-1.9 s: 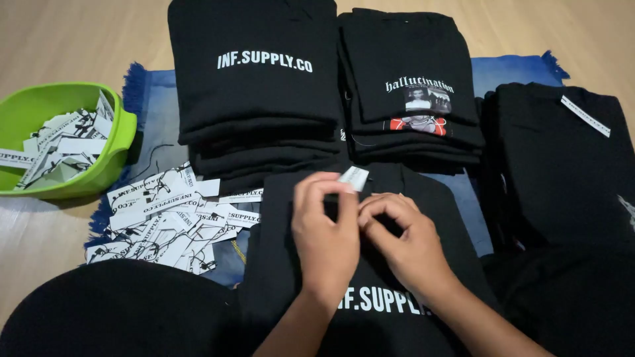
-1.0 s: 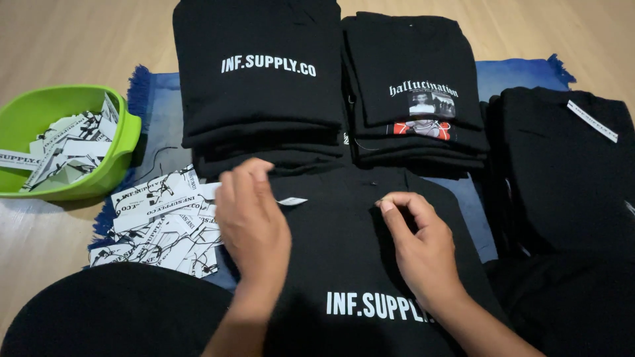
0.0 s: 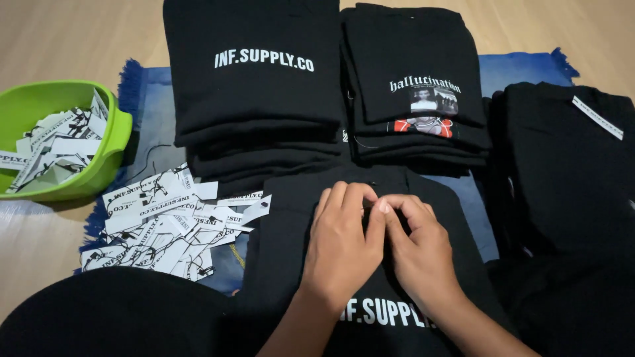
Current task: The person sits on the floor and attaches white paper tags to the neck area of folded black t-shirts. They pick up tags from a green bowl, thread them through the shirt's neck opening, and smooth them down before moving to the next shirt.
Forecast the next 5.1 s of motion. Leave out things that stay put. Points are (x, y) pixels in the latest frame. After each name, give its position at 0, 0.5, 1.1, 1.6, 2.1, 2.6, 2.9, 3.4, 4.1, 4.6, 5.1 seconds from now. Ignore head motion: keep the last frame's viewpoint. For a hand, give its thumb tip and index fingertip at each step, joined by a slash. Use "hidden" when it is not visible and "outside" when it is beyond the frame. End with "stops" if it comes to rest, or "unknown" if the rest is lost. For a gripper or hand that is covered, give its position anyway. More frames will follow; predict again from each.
white paper tag with black string: (252, 212) (257, 206) (257, 200) stops
left hand: (381, 208)/(375, 202) (350, 177)/(344, 184) (346, 173)/(340, 184) (329, 170)/(330, 178) (336, 172)/(335, 180) (339, 176)/(336, 185) (378, 181)/(368, 190) (364, 176)/(360, 186) (370, 182)/(365, 190) (371, 184)/(361, 194) (370, 184)/(360, 195)
right hand: (383, 212)/(375, 209) (362, 201)/(364, 189) (357, 188)/(357, 185) (356, 186)/(355, 185) (356, 185)/(353, 184) (378, 192)/(379, 188) (377, 192)/(378, 190) (383, 183)/(378, 183) (382, 195)/(379, 193) stops

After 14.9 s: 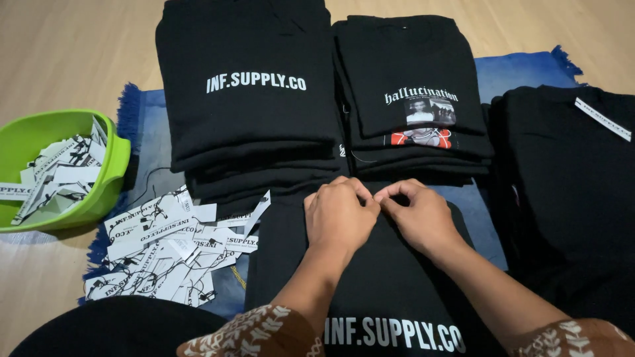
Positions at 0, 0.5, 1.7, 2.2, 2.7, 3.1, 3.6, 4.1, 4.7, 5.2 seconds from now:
white paper tag with black string: (257, 212) (257, 213) (259, 208) (285, 201) (310, 194) (311, 195) (311, 203) (386, 234) (372, 225) (377, 224)
left hand: (369, 202)/(370, 206) (366, 202)/(368, 206) (369, 202)/(370, 205) (368, 203)/(369, 204) (365, 202)/(366, 202) (362, 193)/(364, 193) (376, 205)/(363, 197) (411, 194)/(358, 220) (372, 219)/(358, 196) (405, 231)/(368, 186)
right hand: (384, 203)/(381, 202) (383, 204)/(381, 203) (401, 195)/(396, 196) (447, 189)/(442, 189) (468, 202)/(470, 200) (449, 178)/(445, 175) (400, 200)/(402, 197) (397, 203)/(399, 199) (396, 202)/(397, 201) (397, 205)/(407, 201)

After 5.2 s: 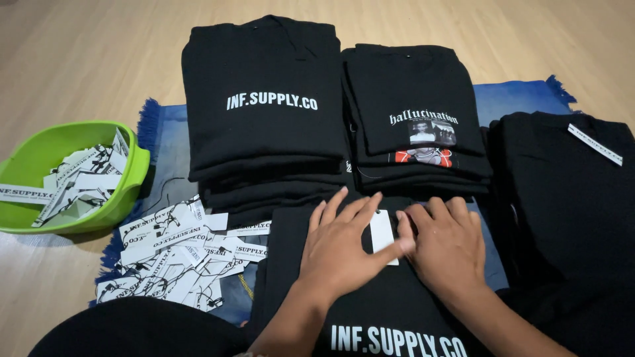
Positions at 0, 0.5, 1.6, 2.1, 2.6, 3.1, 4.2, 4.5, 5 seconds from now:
white paper tag with black string: (383, 237) (374, 225) (378, 218) (378, 217) (359, 209) (361, 209) (364, 212) (369, 216) (373, 229)
left hand: (411, 245)/(375, 200) (387, 222)/(384, 221) (366, 202)/(378, 226) (364, 199)/(378, 225) (343, 177)/(346, 212) (344, 179)/(345, 214) (346, 192)/(368, 216) (353, 195)/(376, 218) (362, 201)/(379, 225)
right hand: (403, 220)/(413, 216) (403, 222)/(402, 221) (363, 253)/(390, 256) (362, 253)/(397, 245) (355, 259)/(380, 258) (360, 254)/(377, 256) (366, 256)/(372, 232) (366, 261)/(378, 246) (371, 253)/(388, 254)

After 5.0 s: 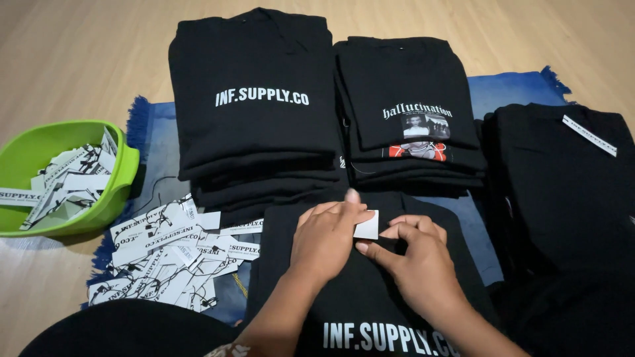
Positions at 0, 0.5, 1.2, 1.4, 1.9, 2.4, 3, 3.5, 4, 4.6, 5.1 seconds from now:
white paper tag with black string: (366, 226) (368, 232) (371, 236) (373, 236) (364, 225) (369, 210) (372, 211) (373, 211) (367, 223) (375, 234) (374, 232)
left hand: (354, 198)/(372, 221) (367, 227)/(366, 209) (373, 227)/(368, 212) (378, 220)/(368, 217) (385, 232)/(366, 221) (364, 217)/(367, 217) (368, 219)/(372, 216) (370, 222)/(372, 216) (377, 226)/(371, 215) (372, 235)/(370, 217) (388, 230)/(370, 218)
right hand: (364, 250)/(382, 250) (387, 240)/(405, 214) (401, 193)/(416, 179) (401, 203)/(398, 200) (397, 231)/(387, 213) (386, 241)/(370, 223) (375, 246)/(371, 229) (374, 252)/(371, 243) (372, 245)/(381, 228) (408, 225)/(408, 211) (408, 207)/(405, 193)

